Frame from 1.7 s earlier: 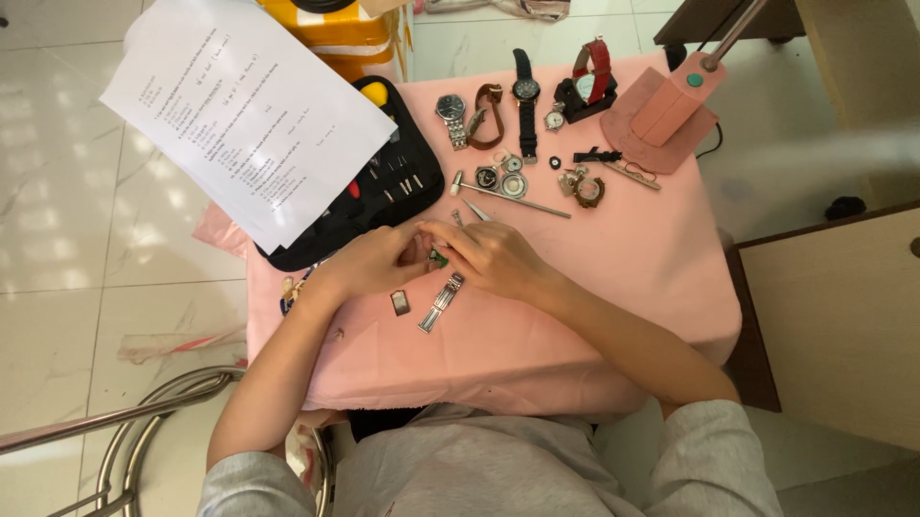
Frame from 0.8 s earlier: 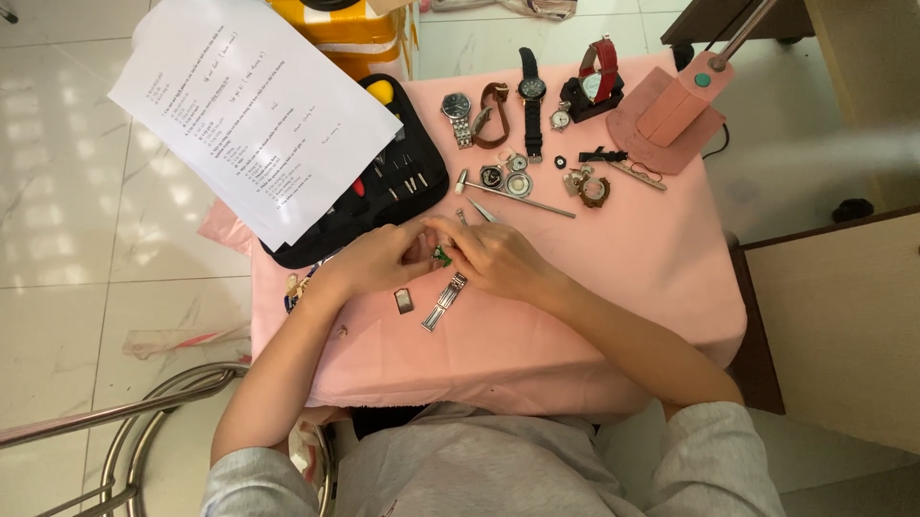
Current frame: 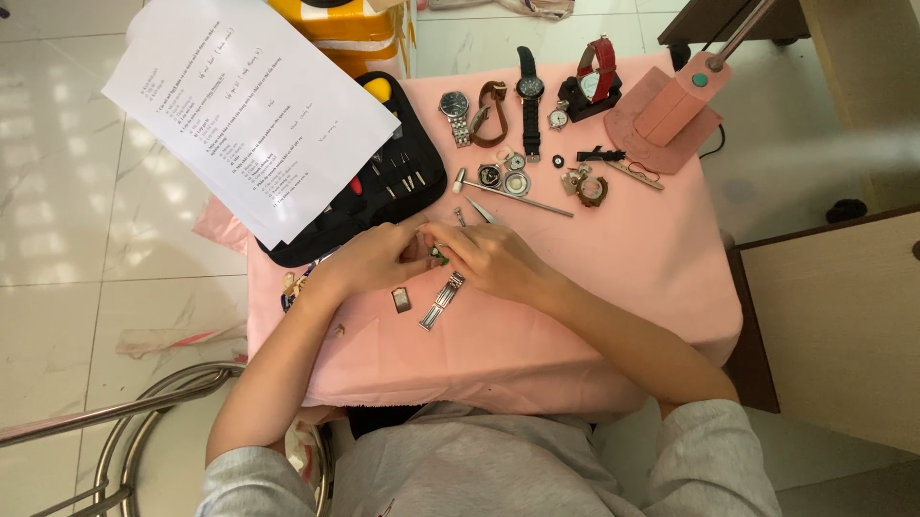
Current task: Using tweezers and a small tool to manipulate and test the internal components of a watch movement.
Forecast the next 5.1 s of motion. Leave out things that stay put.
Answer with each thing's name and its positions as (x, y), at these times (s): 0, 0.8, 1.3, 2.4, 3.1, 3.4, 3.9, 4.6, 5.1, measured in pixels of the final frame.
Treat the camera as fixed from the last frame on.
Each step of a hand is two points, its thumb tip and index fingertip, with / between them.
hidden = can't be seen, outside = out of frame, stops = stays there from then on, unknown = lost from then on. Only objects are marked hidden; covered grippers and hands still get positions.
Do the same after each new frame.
right hand: (442, 246)/(426, 226) (441, 244)/(427, 226) (444, 243)/(434, 227) (446, 245)/(436, 237) stops

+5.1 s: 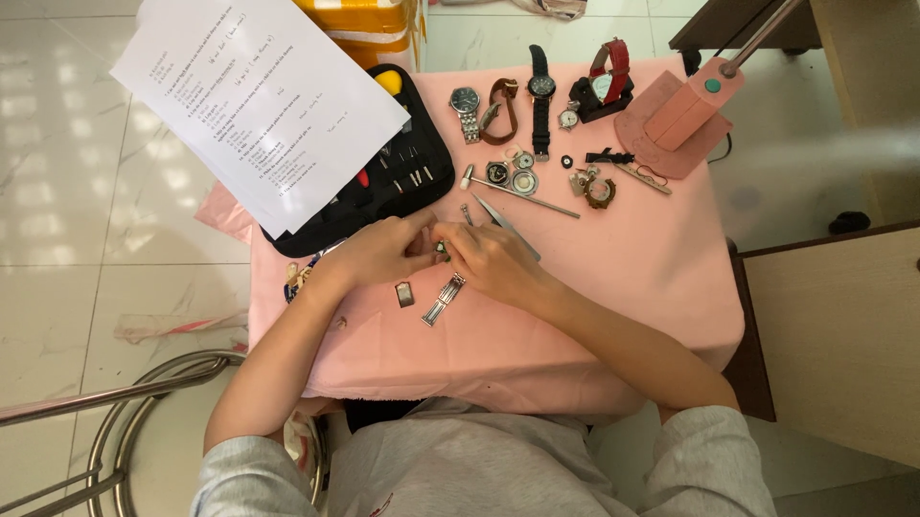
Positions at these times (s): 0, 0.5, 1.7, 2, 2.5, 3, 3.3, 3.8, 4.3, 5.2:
right hand: (452, 246)/(439, 232) (451, 245)/(438, 229) (452, 241)/(437, 227) (451, 243)/(434, 226) (450, 243)/(433, 224) (453, 243)/(431, 225) (453, 242)/(431, 225) (456, 241)/(432, 225) (455, 239)/(440, 220) (459, 241)/(444, 210)

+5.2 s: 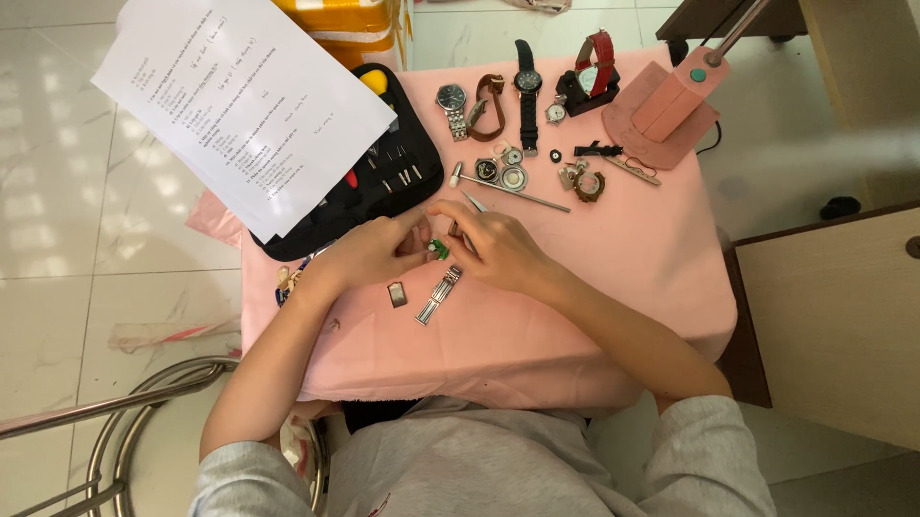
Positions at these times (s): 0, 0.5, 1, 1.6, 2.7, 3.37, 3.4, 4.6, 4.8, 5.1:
right hand: (449, 239)/(432, 209) (448, 240)/(428, 212) (444, 240)/(426, 214) (442, 241)/(425, 218) (441, 247)/(425, 228) (441, 243)/(425, 219) (441, 242)/(425, 219) (438, 244)/(424, 219) (436, 249)/(424, 228) (437, 249)/(425, 230)

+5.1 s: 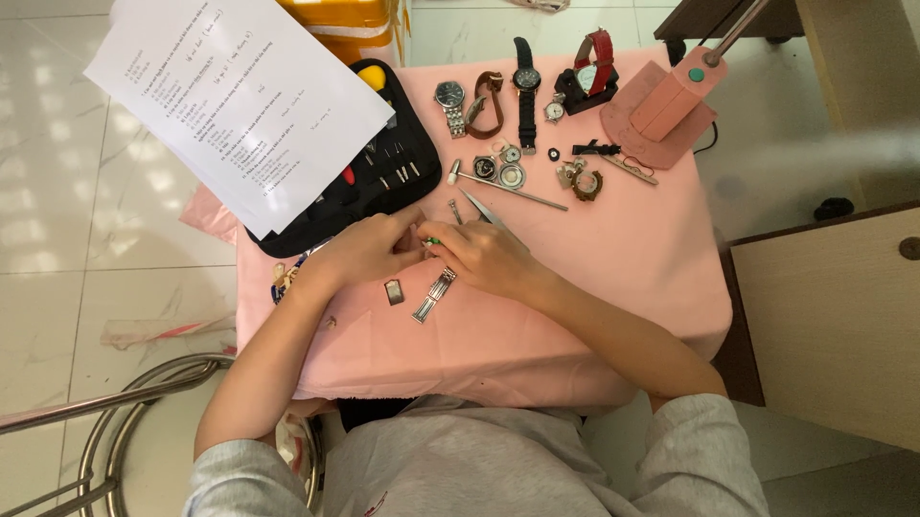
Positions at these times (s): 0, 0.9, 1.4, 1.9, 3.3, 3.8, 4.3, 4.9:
right hand: (435, 247)/(423, 228) (435, 248)/(429, 239) (440, 246)/(429, 235) (442, 246)/(428, 233) (441, 246)/(442, 250) stops

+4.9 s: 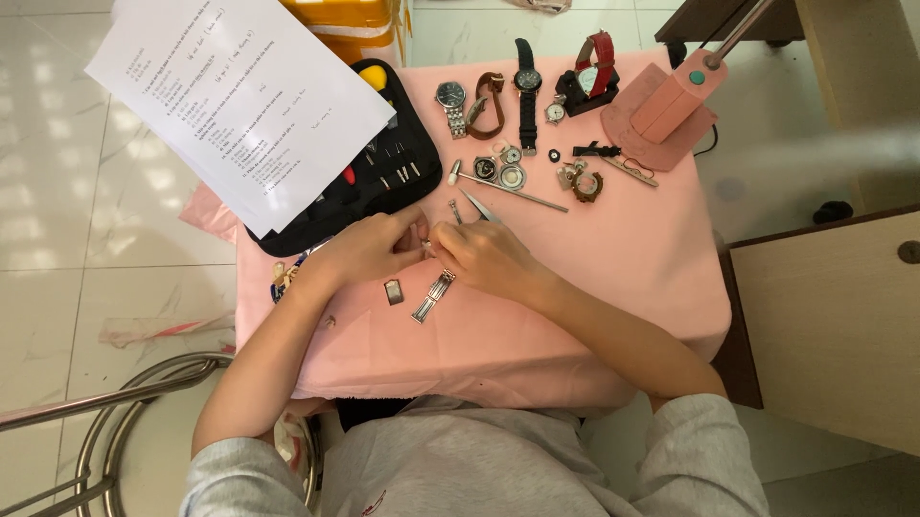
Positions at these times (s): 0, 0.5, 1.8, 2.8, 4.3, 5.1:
right hand: (437, 246)/(447, 248) (444, 250)/(448, 252) (440, 247)/(429, 229) (434, 250)/(427, 227) (435, 250)/(429, 234) (440, 248)/(427, 238)

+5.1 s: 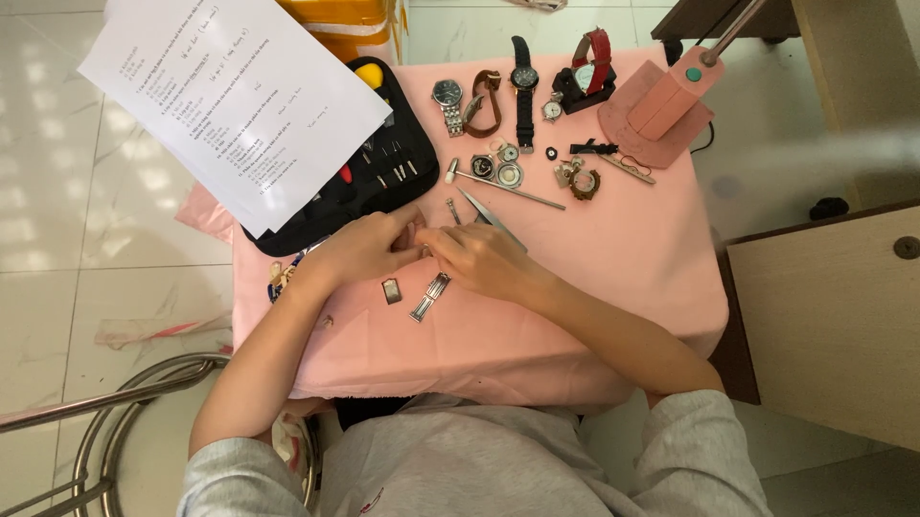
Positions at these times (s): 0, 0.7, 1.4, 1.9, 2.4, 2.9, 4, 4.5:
left hand: (420, 256)/(419, 235) (418, 257)/(419, 234) (417, 258)/(420, 235) (422, 257)/(418, 236) (419, 256)/(419, 237) (419, 257)/(418, 235) (429, 258)/(409, 257) (418, 257)/(415, 238)
right hand: (437, 247)/(424, 236) (433, 251)/(418, 237) (435, 247)/(418, 236) (434, 241)/(415, 217) (435, 243)/(412, 221) (434, 246)/(416, 227) (435, 244)/(415, 216) (435, 247)/(409, 223)

